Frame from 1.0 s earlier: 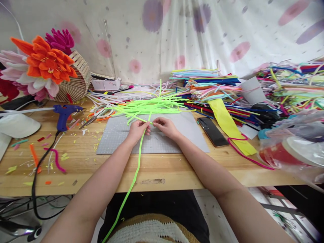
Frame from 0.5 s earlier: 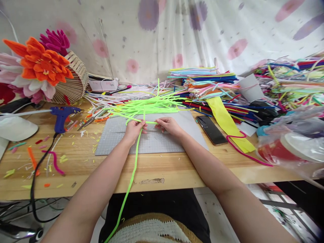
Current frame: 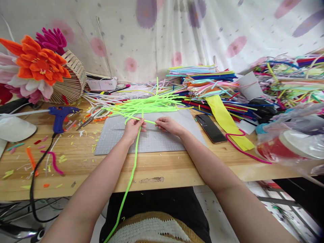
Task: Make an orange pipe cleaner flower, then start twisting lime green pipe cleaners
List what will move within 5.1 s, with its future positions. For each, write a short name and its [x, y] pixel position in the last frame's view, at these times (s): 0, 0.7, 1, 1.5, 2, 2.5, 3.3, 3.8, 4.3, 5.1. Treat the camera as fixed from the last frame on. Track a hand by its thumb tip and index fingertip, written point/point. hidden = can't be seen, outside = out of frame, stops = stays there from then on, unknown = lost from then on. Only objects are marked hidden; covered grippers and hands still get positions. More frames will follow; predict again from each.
short lime green pipe cleaner: [145, 121] [143, 122] [141, 121] [141, 122] [143, 122] [143, 123] [142, 122] [140, 121] [134, 120] [149, 118]
left hand: [145, 119]/[144, 120] [148, 123]/[148, 122] [149, 122]/[148, 122] [148, 124]/[148, 125] [148, 121]/[148, 124] [150, 123]/[148, 125] [150, 123]/[149, 126] [149, 126]/[149, 127] [148, 126]/[148, 129] [144, 122]/[146, 121]
right hand: [155, 121]/[156, 127] [154, 119]/[152, 118] [150, 121]/[150, 122] [151, 125]/[152, 125] [152, 121]/[153, 127] [152, 121]/[153, 126] [151, 125]/[151, 125] [143, 122]/[142, 117] [137, 122]/[136, 122] [154, 115]/[156, 116]

